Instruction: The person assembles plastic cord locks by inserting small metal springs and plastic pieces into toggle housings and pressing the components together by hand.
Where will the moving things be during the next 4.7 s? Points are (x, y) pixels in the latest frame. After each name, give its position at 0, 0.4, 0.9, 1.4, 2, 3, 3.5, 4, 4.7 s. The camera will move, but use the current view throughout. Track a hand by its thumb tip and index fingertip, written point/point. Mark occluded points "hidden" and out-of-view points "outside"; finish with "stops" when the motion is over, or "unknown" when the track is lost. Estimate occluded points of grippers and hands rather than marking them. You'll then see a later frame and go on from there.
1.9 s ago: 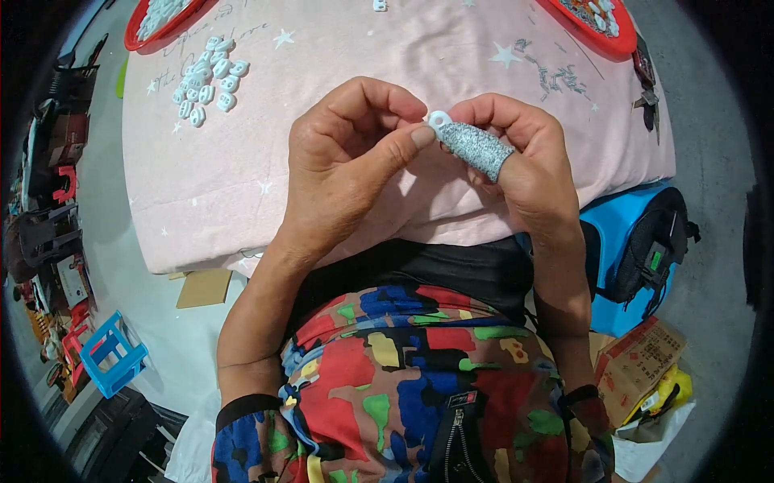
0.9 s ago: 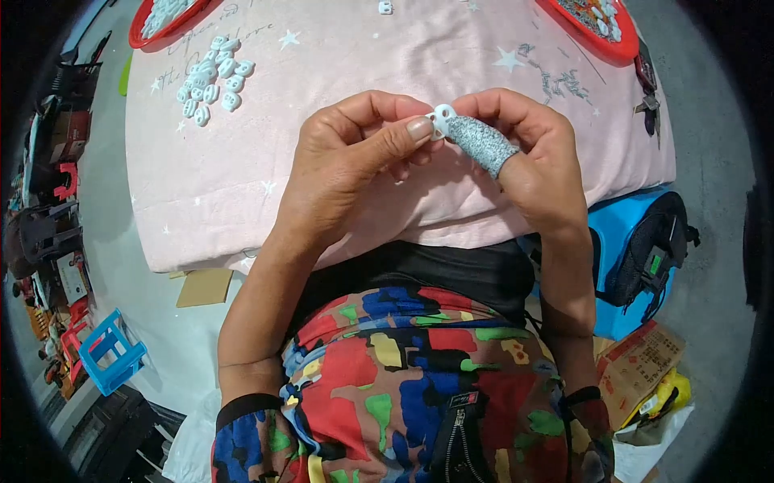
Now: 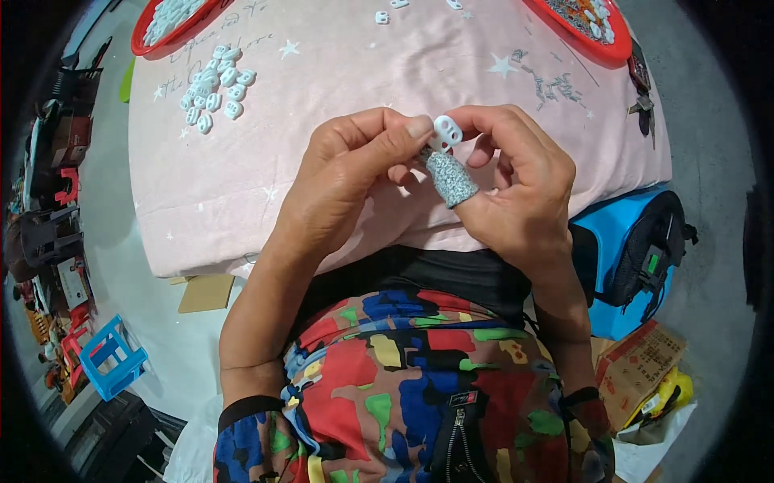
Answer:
white cord lock housing: (449, 129) (448, 131) (453, 148) (452, 151) (447, 152) (437, 152) (432, 153) (244, 76) (251, 88)
white cord lock plunger: (435, 139) (440, 143) (446, 154) (443, 162) hidden hidden hidden hidden hidden
left hand: (424, 126)/(430, 138) (429, 123)/(434, 141) (434, 136)/(440, 154) (435, 143)/(439, 155) (432, 141)/(433, 157) (431, 164)/(429, 179) (416, 146)/(419, 162) (240, 85)/(240, 82) unknown
right hand: (450, 159)/(455, 118) (454, 158)/(451, 107) (467, 161)/(451, 120) (465, 167)/(451, 116) (455, 171)/(465, 150) (445, 189)/(459, 173) (446, 177)/(437, 132) (524, 135)/(530, 113) (565, 112)/(558, 84)

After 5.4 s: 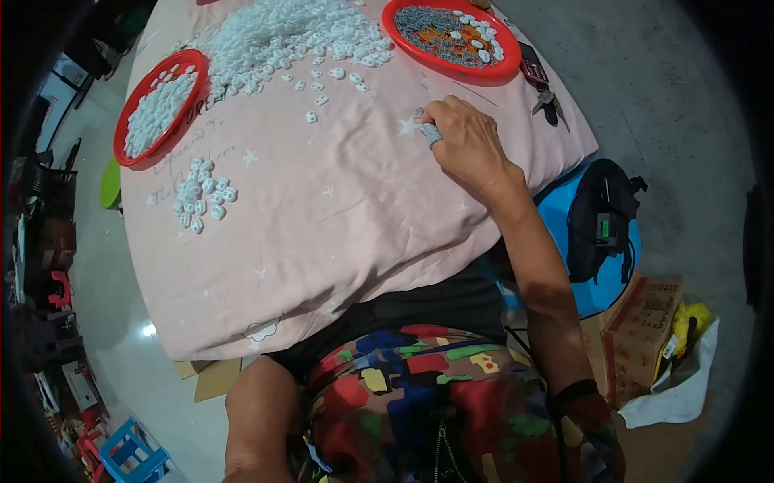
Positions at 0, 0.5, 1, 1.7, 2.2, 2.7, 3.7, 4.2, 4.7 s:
white cord lock plunger: (311, 117) (311, 117) (335, 144) (377, 193) (379, 201) (380, 210) (374, 206) (372, 198) (371, 196)
right hand: (443, 130)/(437, 117) (432, 148)/(423, 133) (435, 155)/(424, 138) (409, 187)/(395, 175) (397, 202)/(388, 191) (397, 214)/(390, 198) (397, 204)/(392, 199) (394, 198)/(388, 189) (391, 198)/(387, 188)

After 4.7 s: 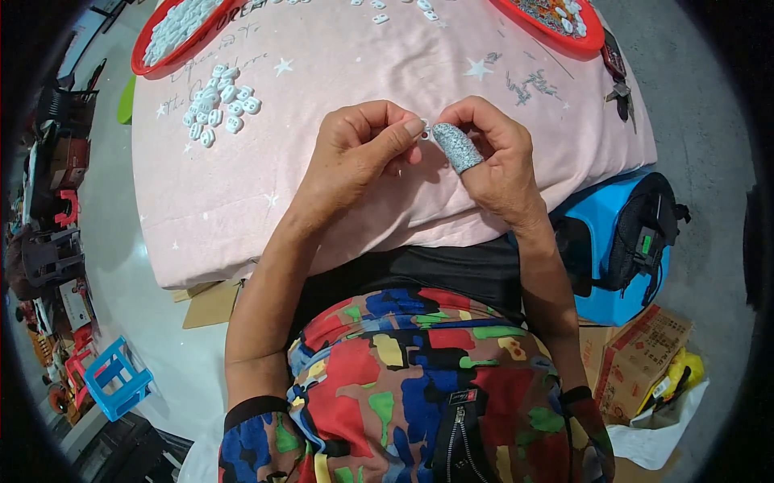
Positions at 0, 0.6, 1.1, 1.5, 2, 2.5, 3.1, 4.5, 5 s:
white cord lock plunger: (424, 130) (422, 122) (421, 123) (422, 120) (404, 111) (397, 102) (414, 112) (418, 116) (412, 109)
white cord lock housing: (424, 5) (424, 5) (424, 5) (424, 5) (424, 5) (429, 43) (434, 105) (431, 114) (423, 103)
left hand: (419, 124)/(422, 135) (414, 115)/(419, 128) (416, 117)/(419, 128) (419, 115)/(422, 126) (397, 105)/(404, 117) (390, 95)/(399, 109) (404, 107)/(410, 118) (409, 115)/(418, 120) (400, 106)/(413, 119)
right hand: (445, 139)/(443, 126) (440, 130)/(436, 119) (441, 130)/(438, 118) (448, 126)/(444, 115) (457, 79)/(438, 62) (450, 27)/(427, 11) (452, 113)/(430, 93) (446, 123)/(431, 99) (425, 132)/(422, 91)

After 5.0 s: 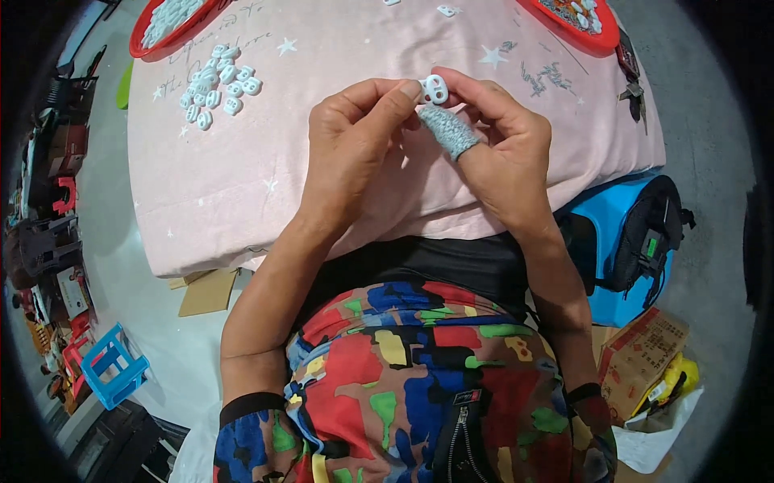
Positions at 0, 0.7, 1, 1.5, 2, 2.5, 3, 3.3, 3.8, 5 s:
white cord lock plunger: (424, 93) (434, 113) (433, 114) (435, 129) (435, 134) hidden hidden hidden hidden hidden
white cord lock housing: (435, 88) (443, 106) (443, 108) (440, 123) (443, 124) (443, 138) (440, 148) (437, 147) (441, 138) (461, 133)
left hand: (412, 90)/(424, 104) (426, 99)/(429, 109) (427, 100)/(428, 110) (425, 110)/(424, 124) (427, 115)/(427, 129) (431, 127)/(425, 139) (429, 135)/(424, 152) (428, 136)/(425, 150) (428, 130)/(426, 143) (439, 133)/(440, 137)
right hand: (437, 118)/(435, 75) (437, 131)/(435, 78) (438, 129)/(433, 76) (442, 134)/(431, 97) (445, 139)/(448, 115) (447, 148)/(459, 135) (449, 160)/(458, 145) (448, 163)/(460, 149) (454, 156)/(456, 137) (475, 154)/(458, 106)

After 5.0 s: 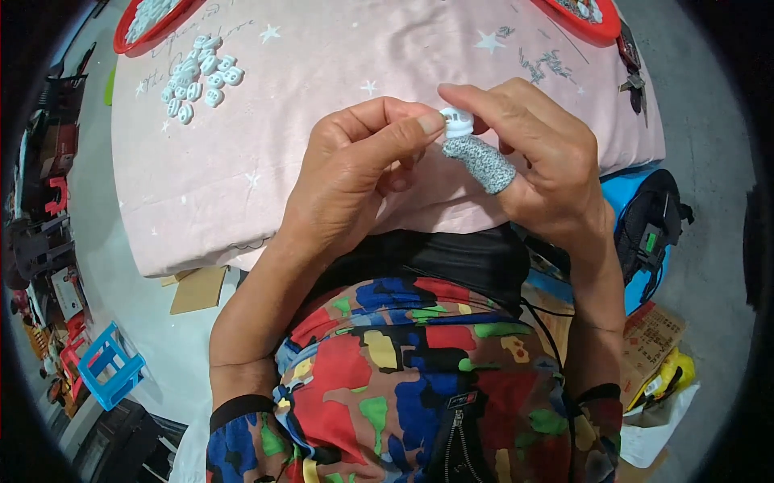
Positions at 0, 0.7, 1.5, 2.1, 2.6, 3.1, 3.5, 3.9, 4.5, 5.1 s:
white cord lock housing: (456, 121) (467, 129) (477, 148) (464, 123) (465, 124) (465, 131) (409, 110) (184, 90) (185, 95) (187, 100)
white cord lock plunger: outside outside outside outside outside outside outside outside outside (430, 20)
left hand: (431, 121)/(433, 126) (442, 126)/(447, 132) (454, 141)/(457, 143) (438, 116)/(446, 125) (445, 125)/(447, 135) (440, 126)/(447, 141) (378, 108)/(385, 116) (188, 89)/(183, 74) (237, 61)/(235, 29) (437, 6)/(440, 0)
right hand: (471, 144)/(453, 91) (471, 145)/(469, 98) (478, 162)/(488, 127) (474, 154)/(473, 131) (471, 155)/(469, 137) (465, 158)/(461, 112) (462, 146)/(460, 101) (504, 116)/(497, 93) (536, 61)/(525, 38) (526, 64)/(520, 48)

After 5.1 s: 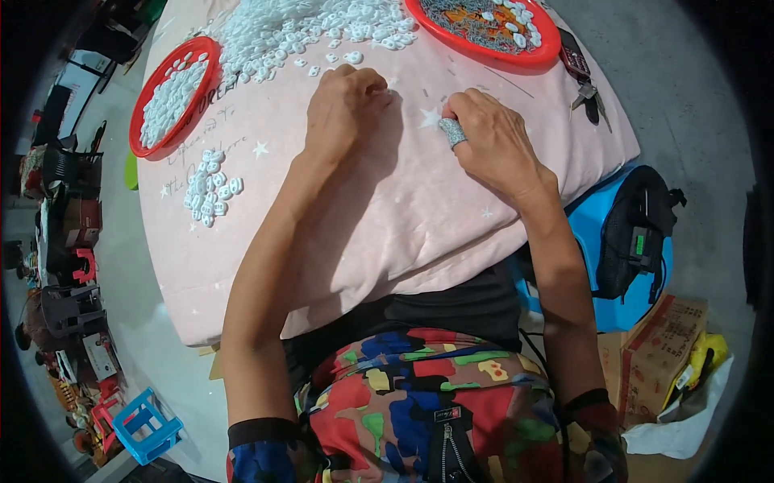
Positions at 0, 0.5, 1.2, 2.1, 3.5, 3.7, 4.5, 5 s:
white cord lock plunger: (374, 119) (365, 157) (363, 183) (378, 197) (381, 208) stops
left hand: (382, 96)/(385, 88) (362, 154)/(364, 142) (358, 186)/(363, 171) (371, 204)/(379, 190) (375, 213)/(380, 203) stops
right hand: (468, 125)/(459, 113) (446, 98)/(432, 82) (384, 181)/(379, 171) (400, 209)/(395, 191) (407, 221)/(399, 203) (404, 223)/(397, 204) (399, 212)/(391, 196) (406, 217)/(401, 205)

